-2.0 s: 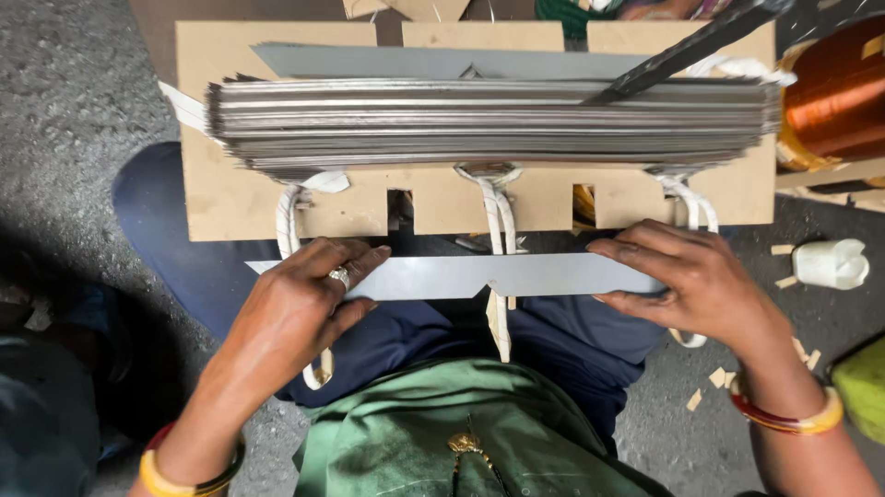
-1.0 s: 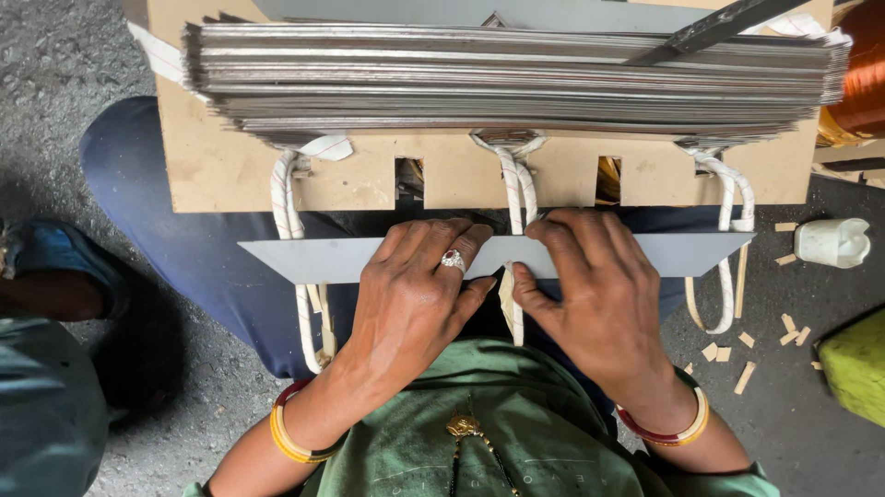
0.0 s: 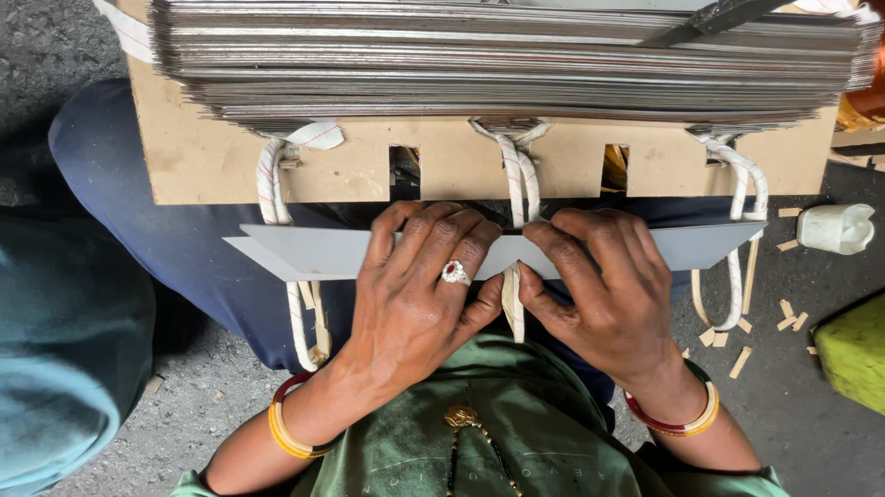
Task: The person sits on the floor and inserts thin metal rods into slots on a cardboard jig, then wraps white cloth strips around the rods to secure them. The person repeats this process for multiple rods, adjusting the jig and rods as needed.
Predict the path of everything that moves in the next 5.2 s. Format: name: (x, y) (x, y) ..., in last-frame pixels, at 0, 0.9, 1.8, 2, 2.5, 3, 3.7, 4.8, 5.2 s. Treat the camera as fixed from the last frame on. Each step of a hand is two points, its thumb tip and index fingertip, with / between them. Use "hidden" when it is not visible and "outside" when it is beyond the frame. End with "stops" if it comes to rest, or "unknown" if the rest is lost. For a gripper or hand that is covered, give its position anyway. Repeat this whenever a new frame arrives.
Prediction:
thin grey notched metal strip: (516, 248) (512, 224) (512, 141) (512, 137) (507, 139) (511, 147) (517, 124) (493, 119) (498, 120)
left hand: (499, 274)/(492, 224) (242, 208)/(228, 188) (267, 204)/(242, 139) (264, 204)/(244, 137) (265, 204)/(243, 140) (268, 208)/(246, 144) (216, 186)/(210, 153) (431, 164)/(446, 125) (435, 152)/(452, 118)
right hand: (513, 264)/(534, 225) (562, 217)/(562, 201) (595, 175)/(595, 168) (591, 167)/(592, 160) (584, 166)/(574, 154) (578, 162)/(570, 152) (554, 141)/(544, 134) (573, 135)/(560, 128) (576, 137)/(563, 131)

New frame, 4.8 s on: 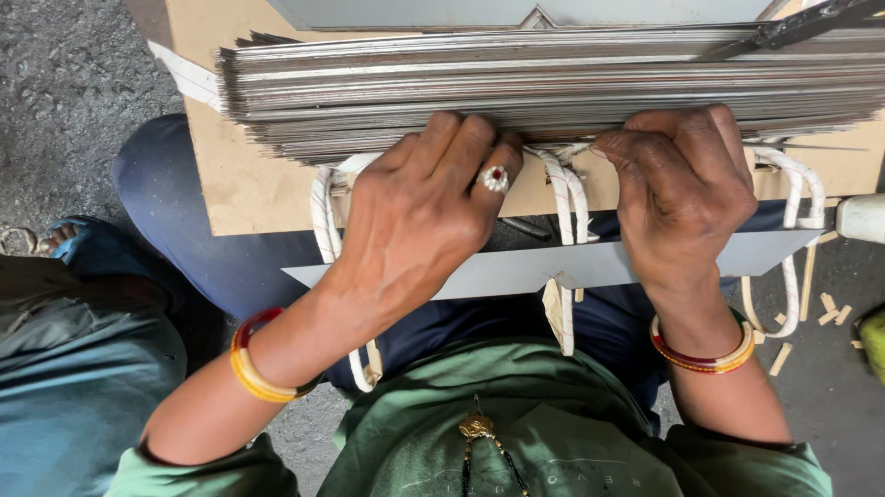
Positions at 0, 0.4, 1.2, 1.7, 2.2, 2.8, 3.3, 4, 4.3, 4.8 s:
thin grey notched metal strip: (556, 265) (556, 265) (556, 265) (556, 265) (556, 265) (550, 262) (557, 260) (595, 226) (634, 155) (609, 156)
left hand: (482, 188)/(498, 150) (481, 173)/(500, 141) (476, 173)/(491, 141) (473, 178)/(493, 151) (474, 177)/(486, 156) (535, 293)/(525, 244) (537, 294)/(528, 248) (532, 240)/(566, 210) (574, 163)/(619, 137) (548, 179)/(563, 154)
right hand: (619, 149)/(607, 144) (622, 151)/(609, 146) (611, 144)/(620, 151) (615, 144)/(610, 150) (629, 166)/(636, 169) (559, 283)/(580, 239) (558, 276)/(587, 234) (833, 198)/(826, 190) (858, 129)/(861, 132) (804, 192)/(844, 156)

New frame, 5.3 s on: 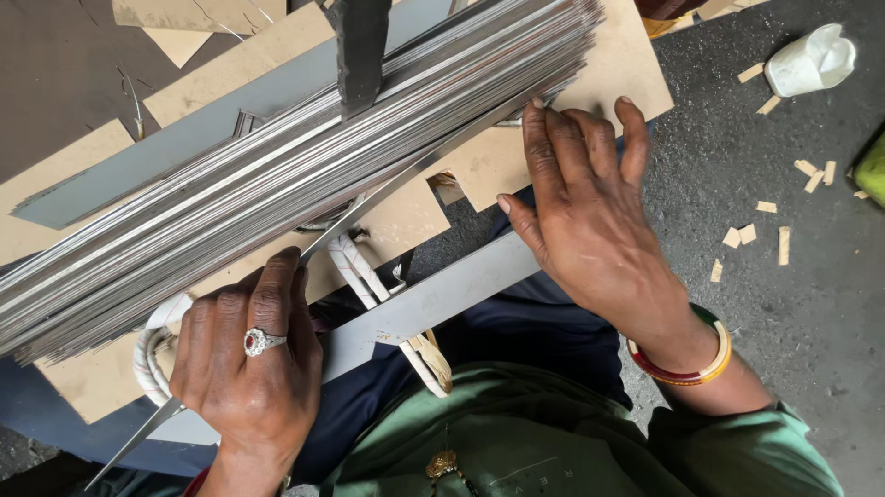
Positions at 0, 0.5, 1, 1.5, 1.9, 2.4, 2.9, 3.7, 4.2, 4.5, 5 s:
thin grey notched metal strip: (351, 215) (347, 221) (342, 260) (352, 266) (353, 234) (362, 224) (376, 221) (362, 195) (366, 198) (365, 197) (358, 198)
left hand: (297, 267)/(281, 248) (297, 276)/(280, 253) (312, 297)/(297, 275) (312, 292)/(318, 267) (302, 264)/(315, 235) (318, 260)/(327, 236) (340, 253)/(346, 237) (301, 244)/(288, 227) (302, 250)/(290, 242) (297, 250)/(289, 237) (299, 246)/(291, 235)
right hand: (504, 196)/(540, 105) (501, 203)/(500, 132) (497, 219)/(512, 126) (581, 116)/(605, 80) (576, 84)/(575, 75) (582, 62)/(599, 79) (591, 53)/(612, 71) (627, 90)/(614, 84) (634, 89)/(614, 84) (632, 88)/(613, 82) (641, 90)/(616, 89)

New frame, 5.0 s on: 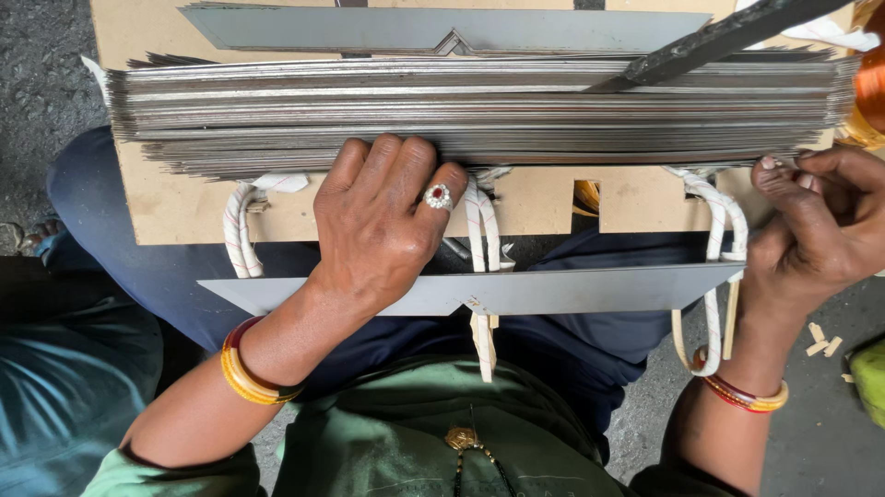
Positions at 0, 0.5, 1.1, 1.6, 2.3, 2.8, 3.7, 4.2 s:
thin grey notched metal strip: (495, 164) (477, 163) (474, 162) hidden hidden hidden hidden hidden
thin grey notched metal strip: (470, 291) (470, 291) (470, 291) (470, 291) (472, 285) (468, 277) (427, 174) (442, 165)
left hand: (445, 182)/(451, 168) (332, 194)/(336, 173) (333, 195)/(333, 182) (373, 261)/(379, 210) (445, 320)/(433, 263) (248, 270)/(243, 243) (201, 193)/(178, 178) (204, 198)/(196, 183)
right hand: (787, 199)/(766, 187) (678, 202)/(670, 178) (697, 201)/(660, 183) (614, 240)/(613, 209) (485, 285)/(515, 260) (534, 278)/(554, 265) (537, 195)/(532, 189) (531, 164)/(539, 181)

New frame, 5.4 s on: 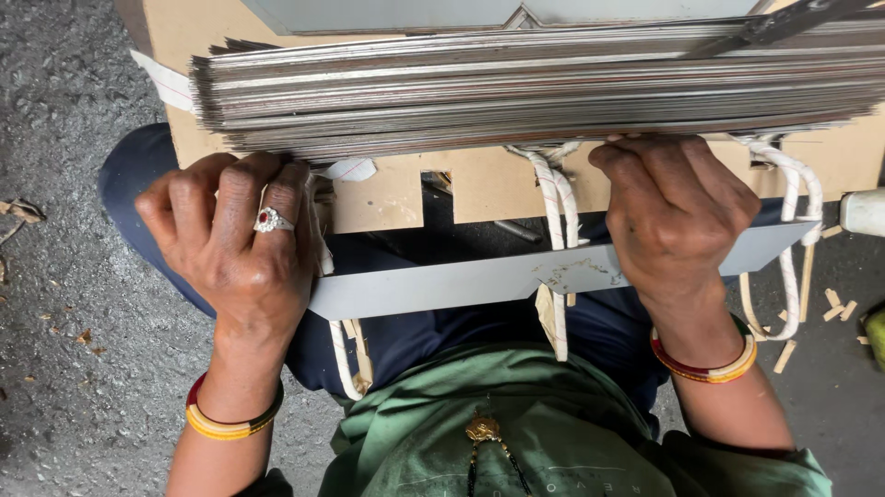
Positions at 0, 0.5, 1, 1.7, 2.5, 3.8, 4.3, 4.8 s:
thin grey notched metal strip: (543, 272) (545, 268) (564, 265) (585, 179) (581, 152) (557, 141) (551, 140) (543, 139)
left hand: (294, 179)/(297, 163) (526, 301)/(505, 239) (530, 295)/(532, 259) (530, 202)/(555, 179) (531, 175)/(556, 142) (508, 164)/(518, 143) (391, 164)/(402, 144) (377, 182)/(384, 167)
right hand: (625, 148)/(604, 151) (549, 299)/(569, 240) (571, 290)/(596, 251) (845, 135)/(843, 133) (867, 164)/(854, 137) (882, 144)/outside (795, 171)/(788, 152) (800, 188)/(763, 143)

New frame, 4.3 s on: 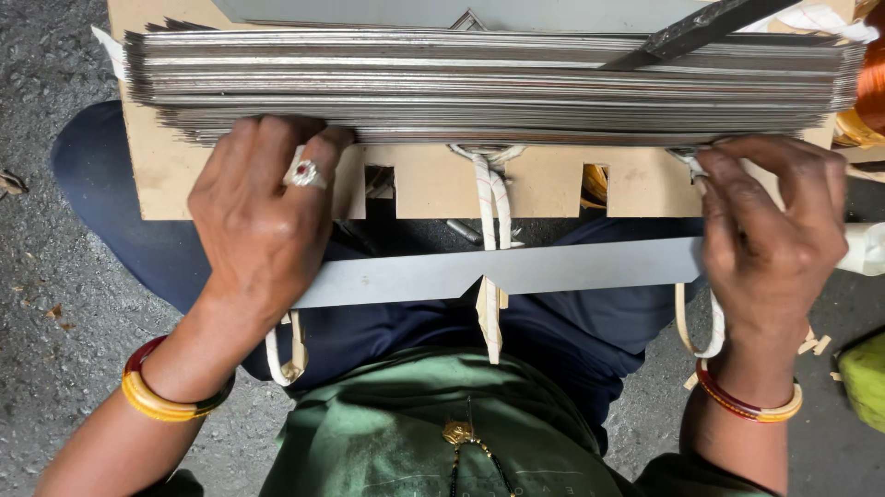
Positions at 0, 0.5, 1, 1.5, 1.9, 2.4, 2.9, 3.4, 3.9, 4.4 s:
thin grey notched metal strip: (483, 266) (483, 266) (483, 266) (487, 230) (470, 162) (464, 173) (459, 146) (459, 146) (464, 146) (465, 142)
left hand: (327, 152)/(335, 133) (317, 170)/(321, 155) (368, 255)/(358, 230) (262, 223)/(242, 212) (214, 160)/(192, 144) (211, 158)/(189, 149) (217, 156)/(192, 157) (201, 170)/(211, 162) (234, 158)/(232, 153) (249, 159)/(234, 166)
right hand: (733, 192)/(723, 172) (741, 210)/(704, 163) (637, 229)/(642, 199) (598, 247)/(614, 235) (585, 202)/(605, 195) (570, 207)/(595, 191) (565, 172)/(581, 165) (550, 151)/(562, 157) (558, 151)/(560, 162) (566, 158)/(569, 163)

